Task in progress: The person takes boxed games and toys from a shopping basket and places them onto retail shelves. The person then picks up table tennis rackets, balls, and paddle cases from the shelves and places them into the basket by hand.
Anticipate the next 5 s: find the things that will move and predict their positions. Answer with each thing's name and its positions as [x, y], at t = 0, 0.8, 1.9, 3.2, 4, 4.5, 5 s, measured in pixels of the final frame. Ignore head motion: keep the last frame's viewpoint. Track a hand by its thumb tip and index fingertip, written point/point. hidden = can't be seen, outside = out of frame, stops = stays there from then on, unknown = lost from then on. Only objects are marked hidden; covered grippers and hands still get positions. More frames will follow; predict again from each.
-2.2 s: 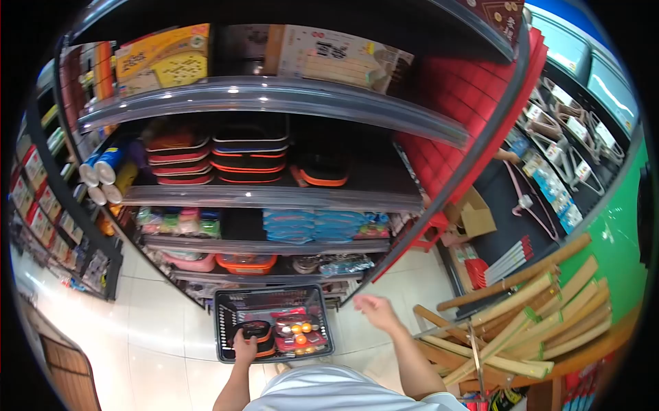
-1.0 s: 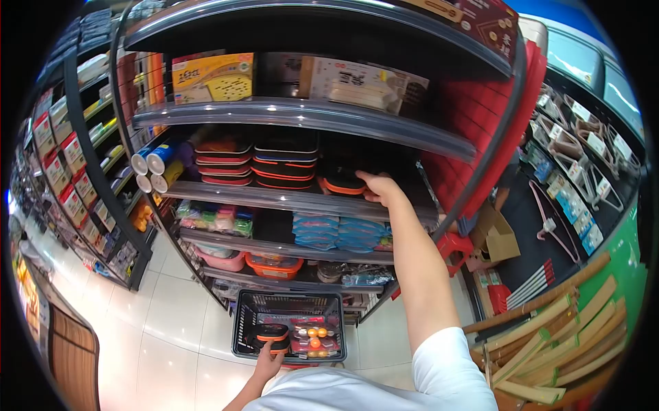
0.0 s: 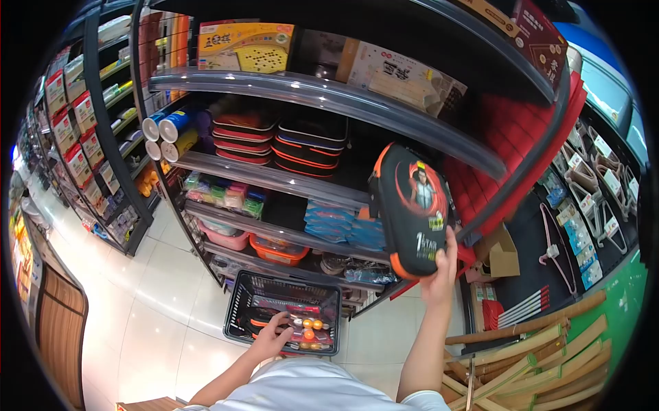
black and orange paddle case: [412, 209] [287, 306] [267, 308] stops
bagged red paddle set with three balls: [311, 325] [311, 325] [311, 325] [311, 325] [312, 323] [334, 324] [372, 294]
left hand: [292, 332]/[285, 313] [281, 330]/[284, 324] [258, 303]/[258, 313] [271, 357]/[262, 347] [296, 347]/[290, 345] [320, 339]/[320, 335] [353, 348]/[338, 317]
right hand: [441, 249]/[446, 226] [308, 325]/[316, 307] [332, 349]/[333, 348] [320, 323]/[327, 321] [332, 322]/[332, 318] [359, 342]/[360, 334] [399, 358]/[408, 345]

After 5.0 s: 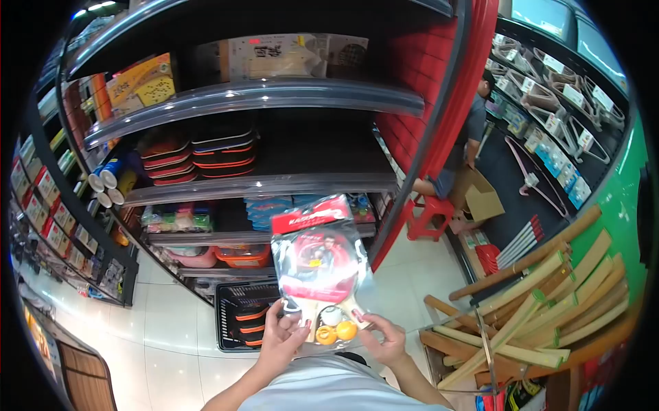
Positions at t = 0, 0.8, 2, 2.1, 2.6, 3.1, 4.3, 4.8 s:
bagged red paddle set with three balls: [322, 272] [356, 169] [361, 154] [361, 154] [364, 161] stops
red blister-pack paddle set: [295, 323] [295, 323] [295, 323] [295, 323] [295, 323] [295, 323] [300, 321] [298, 310]
left hand: [305, 330]/[286, 302] [347, 167]/[329, 168] [363, 178]/[362, 156] [363, 177]/[362, 156] [349, 186]/[346, 164] [291, 329]/[279, 322] [297, 323]/[287, 317] [308, 324]/[296, 314]
right hand: [362, 332]/[366, 316] [393, 183]/[391, 177] [378, 283]/[374, 282] [376, 284]/[372, 282] [361, 295]/[357, 294] [346, 307]/[345, 309] [316, 309]/[322, 322] [315, 306]/[316, 301]

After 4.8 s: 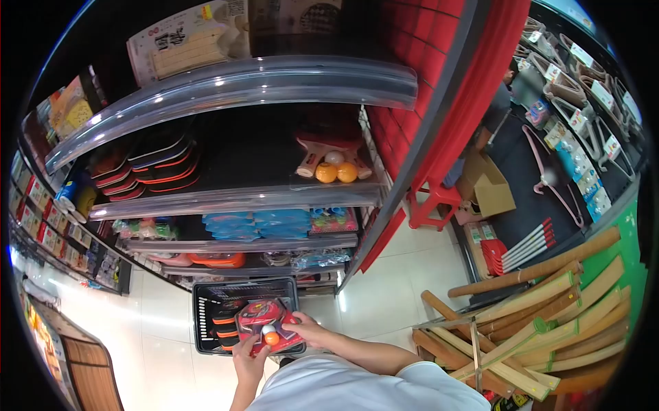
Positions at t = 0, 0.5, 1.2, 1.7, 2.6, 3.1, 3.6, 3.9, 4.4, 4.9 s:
red blister-pack paddle set: [267, 325] [254, 313] [297, 188] [321, 148] [334, 144] stops
yellow blister-pack paddle set: [275, 341] [275, 341] [275, 341] [275, 341] [275, 341] [275, 341] [269, 338] [273, 337] [272, 329] [256, 310]
left hand: [269, 350]/[257, 338] [239, 344]/[238, 330] [261, 192]/[264, 182] [290, 130]/[294, 128] [322, 130]/[315, 123] [243, 258]/[240, 245] [261, 347]/[248, 344] [265, 345]/[256, 342] [262, 331]/[261, 327] [233, 350]/[231, 335]
right hand: [282, 325]/[288, 315] [293, 335]/[282, 301] [387, 237]/[384, 211] [371, 290]/[364, 284] [341, 306]/[336, 302] [338, 315]/[334, 313] [323, 325]/[321, 323] [319, 333]/[318, 331] [321, 333]/[320, 329] [293, 344]/[284, 325]

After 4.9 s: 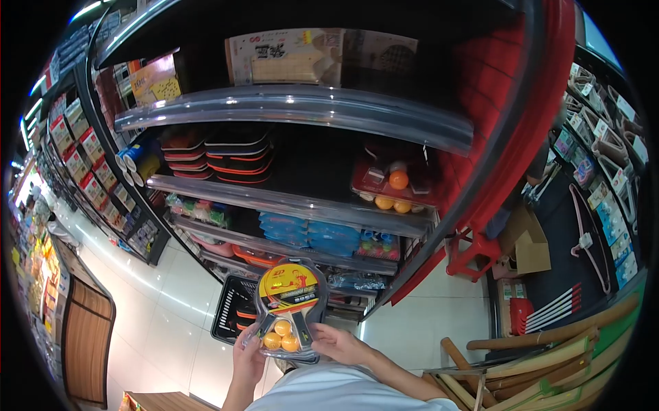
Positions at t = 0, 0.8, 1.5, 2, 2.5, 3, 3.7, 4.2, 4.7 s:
black and orange paddle case: [245, 311] [245, 311] [245, 311] [245, 311] [245, 311] [245, 311] [257, 312] stops
yellow blister-pack paddle set: [288, 308] [375, 193] [402, 165] stops
left hand: [256, 337]/[258, 324] [338, 203]/[333, 186] [384, 156]/[374, 150] [387, 156]/[375, 145] [321, 249]/[316, 227] [241, 328]/[236, 320] [250, 321]/[239, 306] [247, 306]/[240, 298] [247, 302]/[242, 297]
right hand: [314, 347]/[311, 328] [425, 244]/[434, 218] [385, 328]/[380, 322] [366, 338]/[362, 331] [357, 345]/[355, 341] [320, 344]/[319, 343] [311, 354]/[312, 353] stops

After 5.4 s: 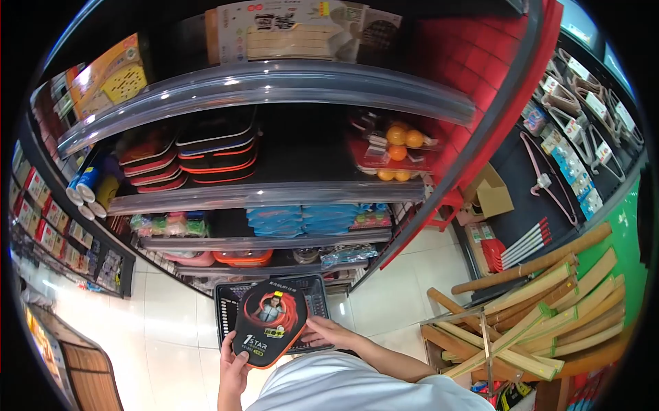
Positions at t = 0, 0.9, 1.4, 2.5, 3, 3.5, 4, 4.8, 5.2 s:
black and orange paddle case: [270, 322] [303, 211] [306, 163] [305, 146] [300, 147] [305, 153] stops
black and orange paddle case: [262, 326] [262, 326] [262, 326] [262, 326] [262, 326] [262, 326] [257, 325] [255, 324] [275, 321]
left hand: [247, 354]/[236, 332] [278, 274]/[251, 234] [301, 192]/[269, 167] [309, 167]/[306, 152] [302, 179]/[301, 162] [255, 334]/[248, 330] [265, 333]/[245, 330] [251, 323]/[244, 323] [264, 338]/[255, 330]
right hand: [310, 318]/[301, 322] [345, 207]/[352, 186] [352, 277]/[347, 266] [347, 317]/[344, 312] [339, 321]/[337, 317] [334, 333]/[333, 331] [327, 339]/[327, 337] [323, 342]/[323, 339] [285, 323]/[289, 335]

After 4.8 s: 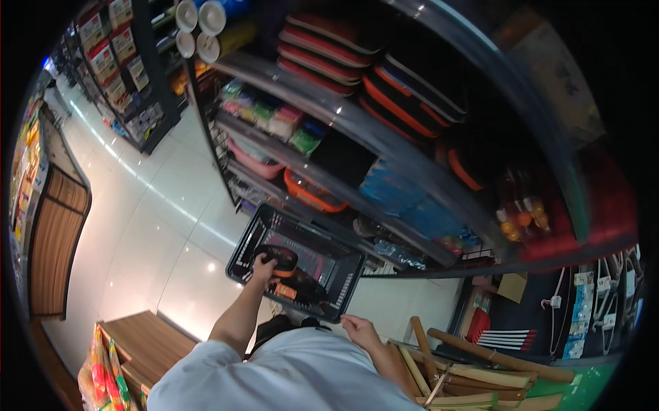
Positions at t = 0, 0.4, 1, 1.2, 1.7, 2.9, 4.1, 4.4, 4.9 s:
black and orange paddle case: [275, 260] [313, 278] [390, 273] [450, 247] [489, 182] [496, 165] [489, 162] stops
black and orange paddle case: [304, 288] [304, 288] [304, 288] [304, 288] [304, 288] [304, 288] [304, 288] [301, 276] [298, 273]
left hand: [277, 261]/[267, 254] [305, 294]/[296, 279] [356, 350]/[364, 310] [407, 334]/[426, 283] [489, 235]/[485, 184] [503, 190]/[506, 158] [289, 296]/[283, 285] [286, 277]/[274, 268] [290, 274]/[276, 273]
right hand: [344, 321]/[343, 317] [333, 289]/[320, 299] [401, 330]/[410, 303] [461, 312]/[469, 282] [516, 225]/[495, 212] [394, 303]/[389, 294] [328, 294]/[329, 288] [320, 299]/[320, 298] [350, 317]/[349, 317]

